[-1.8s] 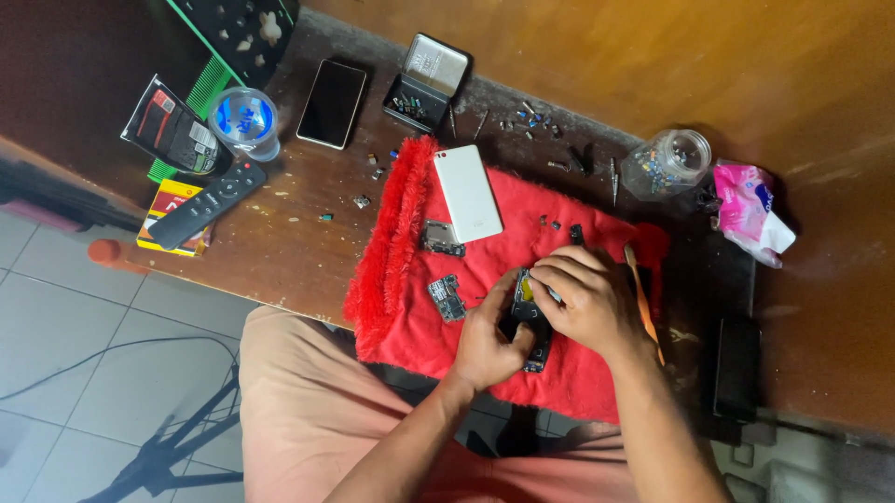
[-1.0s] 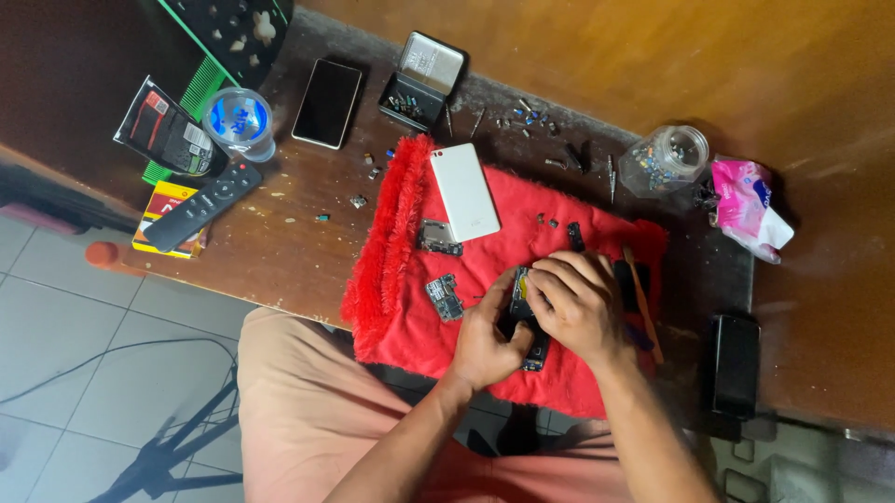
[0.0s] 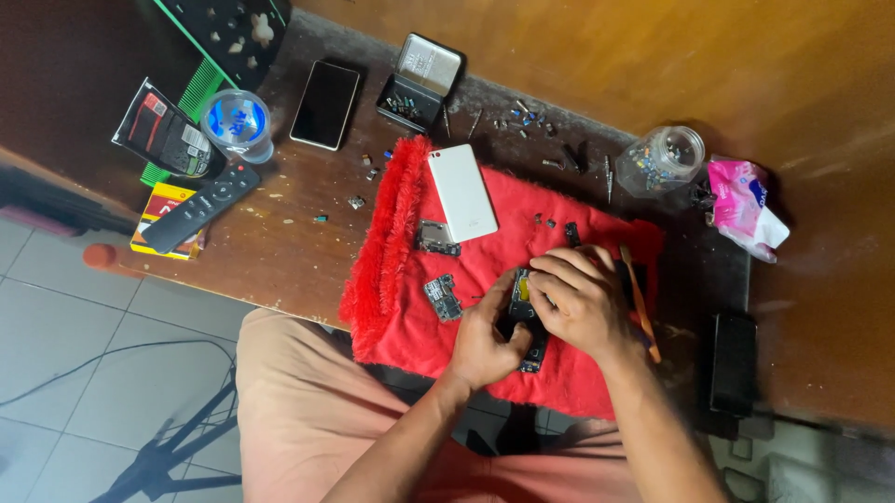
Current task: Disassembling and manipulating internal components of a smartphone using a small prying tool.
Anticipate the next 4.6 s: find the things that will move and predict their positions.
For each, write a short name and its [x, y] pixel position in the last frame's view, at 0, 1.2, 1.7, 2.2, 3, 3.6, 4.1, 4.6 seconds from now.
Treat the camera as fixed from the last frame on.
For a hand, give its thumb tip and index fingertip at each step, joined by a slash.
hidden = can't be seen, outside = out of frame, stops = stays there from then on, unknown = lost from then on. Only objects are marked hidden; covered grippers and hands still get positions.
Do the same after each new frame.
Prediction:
tiny dark phone component: [537, 218] [537, 218] [537, 218] [537, 218] [538, 225] [533, 267] [535, 265] hidden
right hand: [532, 274]/[532, 284] [550, 281]/[525, 276] unknown

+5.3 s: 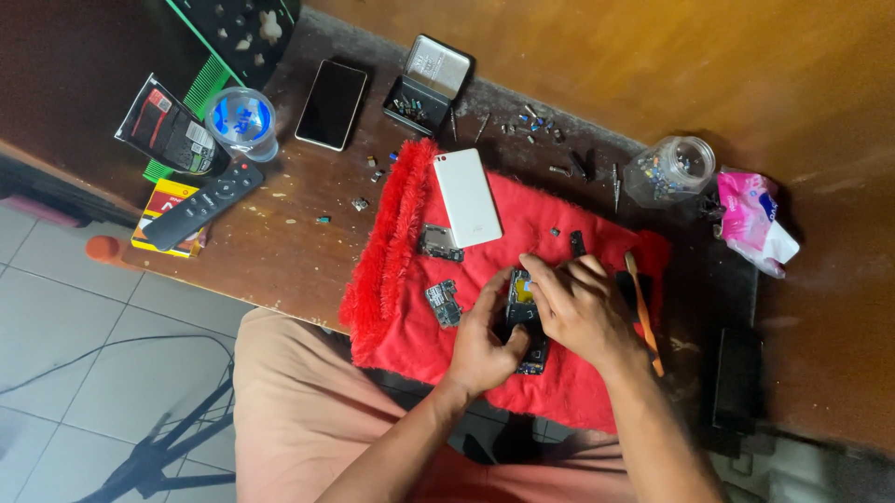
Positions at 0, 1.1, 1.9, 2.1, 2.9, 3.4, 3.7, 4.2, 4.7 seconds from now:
right hand: [533, 278]/[521, 257] [537, 278]/[528, 259] [546, 278]/[525, 266] [542, 277]/[526, 265] [541, 275]/[526, 262] [550, 279]/[548, 253] [543, 273]/[544, 250] [540, 275]/[539, 252] [541, 276]/[534, 263]

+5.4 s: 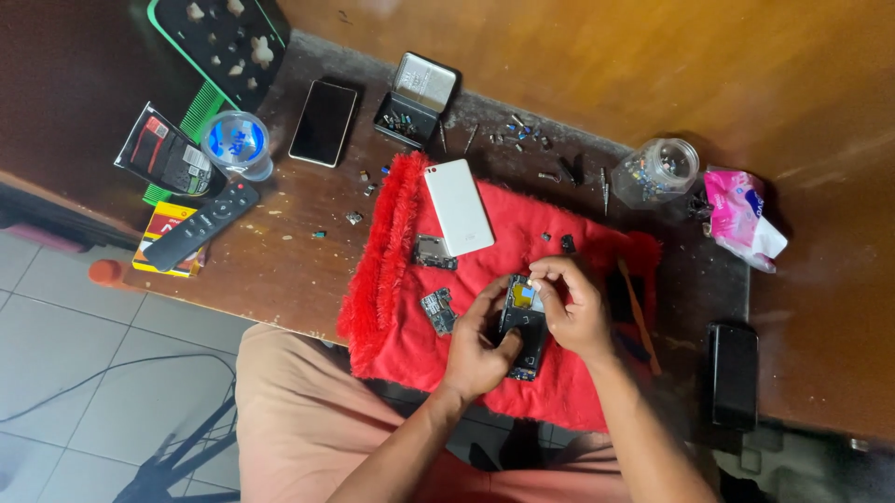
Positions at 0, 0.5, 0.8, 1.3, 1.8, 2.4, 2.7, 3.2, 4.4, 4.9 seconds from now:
right hand: [534, 278]/[528, 270] [536, 277]/[529, 274] [537, 277]/[529, 271] [534, 280]/[531, 281] [534, 279]/[532, 282] [538, 278]/[530, 280] [529, 295]/[535, 280] [534, 287]/[532, 285] stops

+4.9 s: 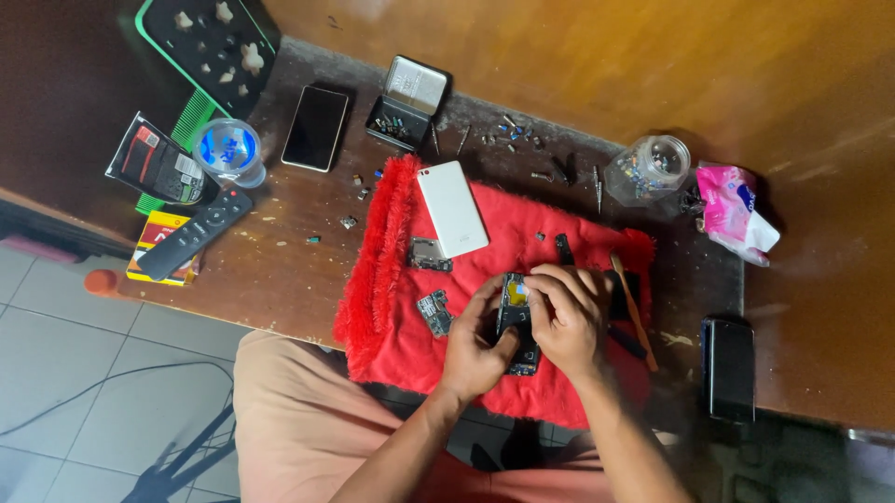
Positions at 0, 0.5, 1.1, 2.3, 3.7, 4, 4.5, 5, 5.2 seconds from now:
small square camera module: [540, 236] [540, 236] [540, 236] [540, 236] [541, 242] [544, 251] [558, 251] [562, 260] [548, 282]
right hand: [529, 284]/[525, 284] [525, 282]/[524, 282] [538, 290]/[517, 274] [581, 285]/[566, 273] [540, 251]/[539, 235] [540, 254]/[547, 249] [556, 256]/[555, 247] [559, 260]/[558, 258] [548, 281]/[545, 280]

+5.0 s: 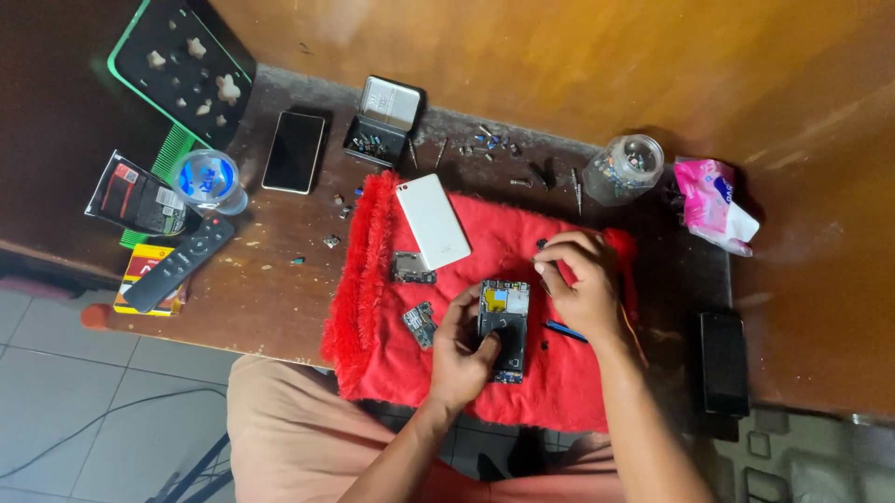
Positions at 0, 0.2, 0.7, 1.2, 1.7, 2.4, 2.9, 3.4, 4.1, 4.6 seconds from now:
small square camera module: [538, 264] [524, 287] [511, 290] stops
right hand: [538, 264]/[535, 263] [525, 286]/[521, 285] [514, 290]/[508, 289] [511, 295]/[513, 285] [507, 296]/[508, 289] [515, 295]/[513, 285] stops

